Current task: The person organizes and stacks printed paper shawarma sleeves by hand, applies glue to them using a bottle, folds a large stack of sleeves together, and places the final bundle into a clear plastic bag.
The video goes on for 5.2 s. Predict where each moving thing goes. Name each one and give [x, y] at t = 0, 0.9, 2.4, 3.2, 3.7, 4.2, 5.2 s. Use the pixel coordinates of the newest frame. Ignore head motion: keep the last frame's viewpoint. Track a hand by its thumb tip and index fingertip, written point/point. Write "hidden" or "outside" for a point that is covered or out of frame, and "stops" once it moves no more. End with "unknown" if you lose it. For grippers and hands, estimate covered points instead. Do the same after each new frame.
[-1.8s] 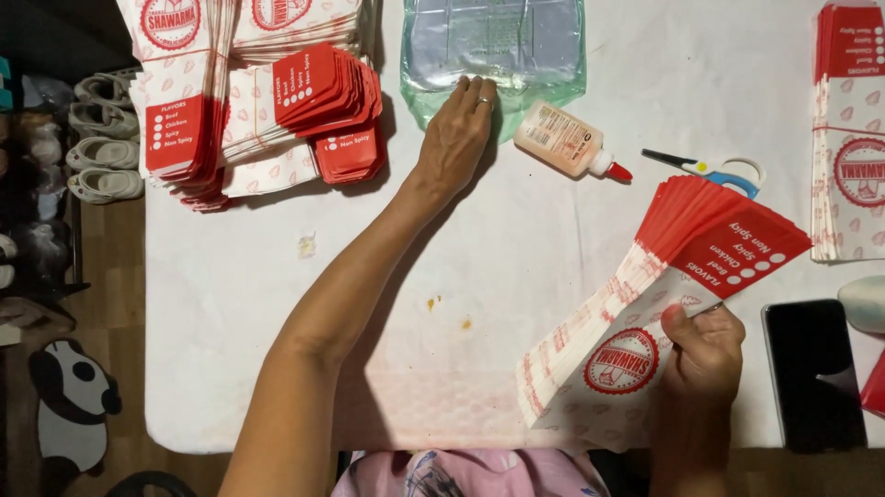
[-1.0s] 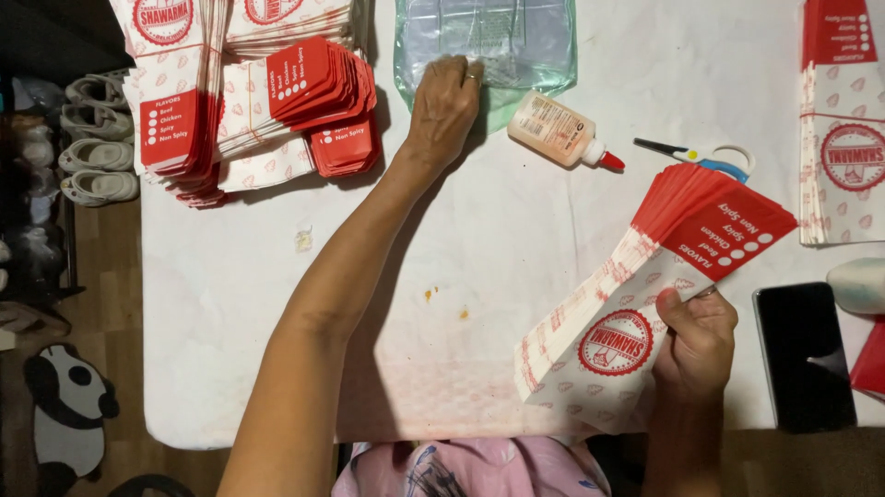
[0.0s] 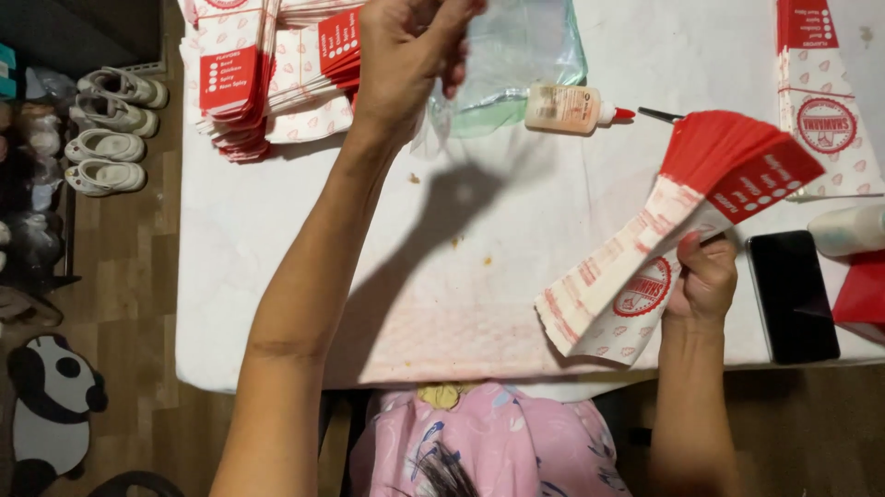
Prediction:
fanned stack of red and white shawarma sleeves: [666, 242] [661, 286] [599, 292] [701, 296] [661, 256] [599, 298] [613, 307]
clear plastic bag: [484, 76] [461, 225] [521, 266] [539, 255] [534, 342] [514, 245] [501, 219]
left hand: outside/[479, 18] [364, 234]/[351, 241] [465, 274]/[437, 267] [500, 312]/[540, 241] [539, 287]/[532, 262] [485, 294]/[470, 309] [455, 296]/[498, 221]
right hand: [688, 235]/[688, 203] [692, 275]/[686, 233] [594, 304]/[590, 272] [834, 324]/[810, 254] [690, 262]/[686, 241] [626, 383]/[764, 264] [628, 318]/[624, 316]

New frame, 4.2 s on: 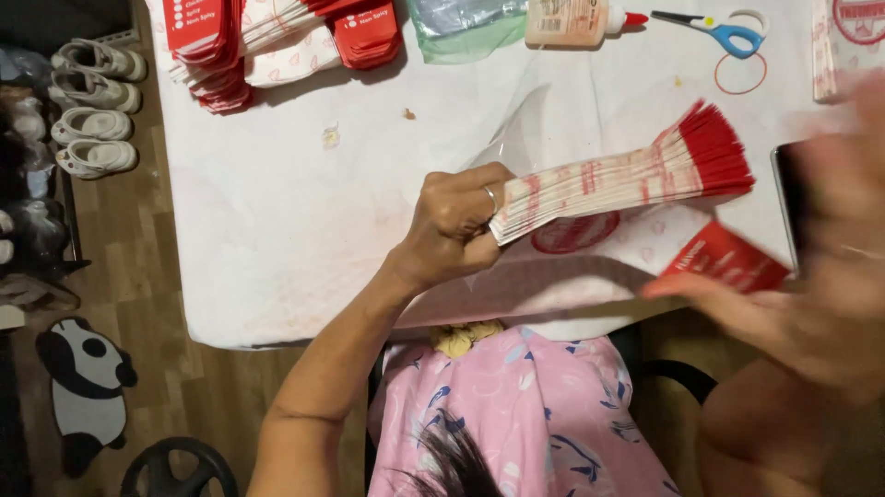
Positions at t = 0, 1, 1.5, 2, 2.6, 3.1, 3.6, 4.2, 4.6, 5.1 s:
fanned stack of red and white shawarma sleeves: [622, 200] [635, 220] [595, 174] [581, 190] [645, 169] [619, 149] [666, 145] [605, 145] [622, 170] [521, 139]
clear plastic bag: [526, 152] [510, 120] [541, 115] [549, 121] [651, 113] [616, 122] [678, 139] [613, 145] [622, 170] [522, 132]
left hand: [496, 212]/[481, 227] [464, 219]/[507, 116] [588, 202]/[590, 181] [619, 236]/[624, 232] [535, 199]/[565, 188] [729, 264]/[731, 280] [639, 317]/[611, 284] [578, 193]/[556, 148] [589, 226]/[568, 167] [566, 184]/[535, 147]
right hand: [653, 293]/[819, 127] [651, 230]/[647, 227] [602, 228]/[662, 233] [620, 216]/[637, 221] [641, 201]/[656, 169] [626, 182]/[683, 164] [651, 178]/[685, 138] [589, 250]/[580, 233] [595, 211]/[594, 179] [566, 210]/[583, 198]

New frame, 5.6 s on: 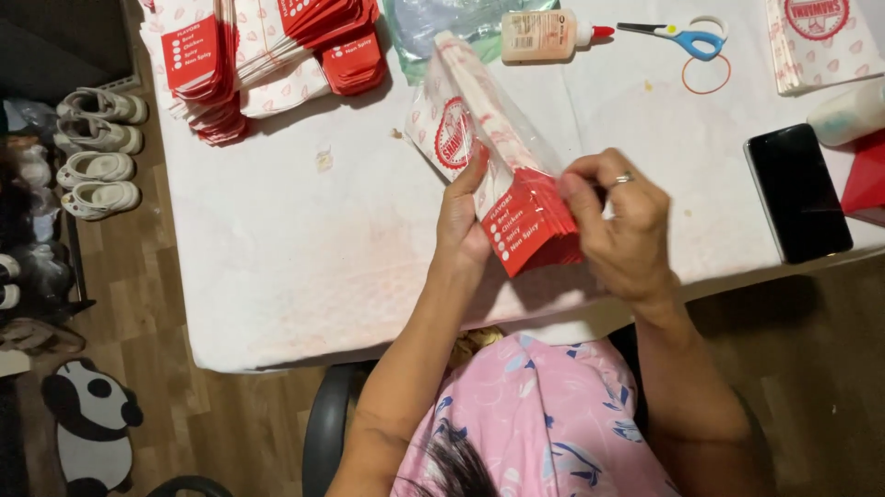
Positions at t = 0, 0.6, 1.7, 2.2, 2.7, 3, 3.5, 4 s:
fanned stack of red and white shawarma sleeves: [491, 159] [521, 172] [496, 147] [506, 165] [502, 164] [499, 166] [507, 166] [509, 180]
clear plastic bag: [498, 145] [553, 151] [522, 132] [527, 150] [526, 150] [523, 159] [536, 164] [516, 176]
left hand: [487, 149]/[504, 141] [498, 145]/[522, 146] [530, 154]/[556, 151] [562, 189]/[578, 176] [569, 198]/[578, 189] [568, 207]/[576, 194] [572, 205]/[572, 189] [577, 227]/[579, 221]
right hand: [565, 173]/[564, 176] [611, 202]/[637, 108] [550, 197]/[604, 132] [601, 160]/[604, 161] [630, 157]/[602, 169] [602, 175]/[607, 181] [677, 184]/[702, 183] [564, 241]/[575, 198]

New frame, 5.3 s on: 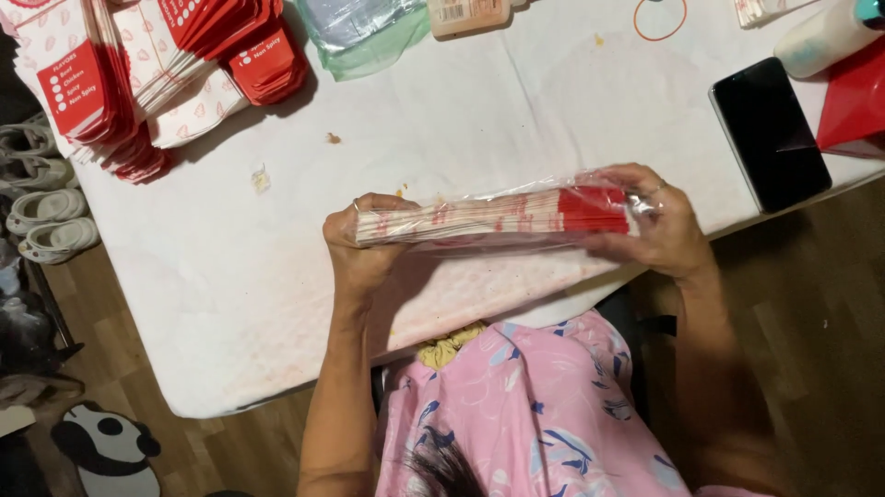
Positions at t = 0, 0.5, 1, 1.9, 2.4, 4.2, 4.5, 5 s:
fanned stack of red and white shawarma sleeves: [498, 221] [492, 198] outside outside outside outside outside hidden
clear plastic bag: [505, 217] [500, 196] outside outside outside outside outside hidden
green pack of plastic bags: [362, 28] [362, 28] [362, 28] [362, 28] [362, 28] [362, 28] [362, 28] outside
rubber-banded bundle of shawarma sleeves: [767, 8] [767, 8] [767, 8] [767, 8] [767, 8] outside outside outside
left hand: [430, 230]/[404, 215] [419, 205]/[387, 176] [331, 13]/outside [373, 124]/[349, 102] [372, 127]/[357, 110] [379, 135]/[363, 116] [375, 131]/[363, 114] [380, 137]/[365, 118]
right hand: [583, 251]/[597, 182] [586, 218]/[598, 176] outside outside outside outside outside outside

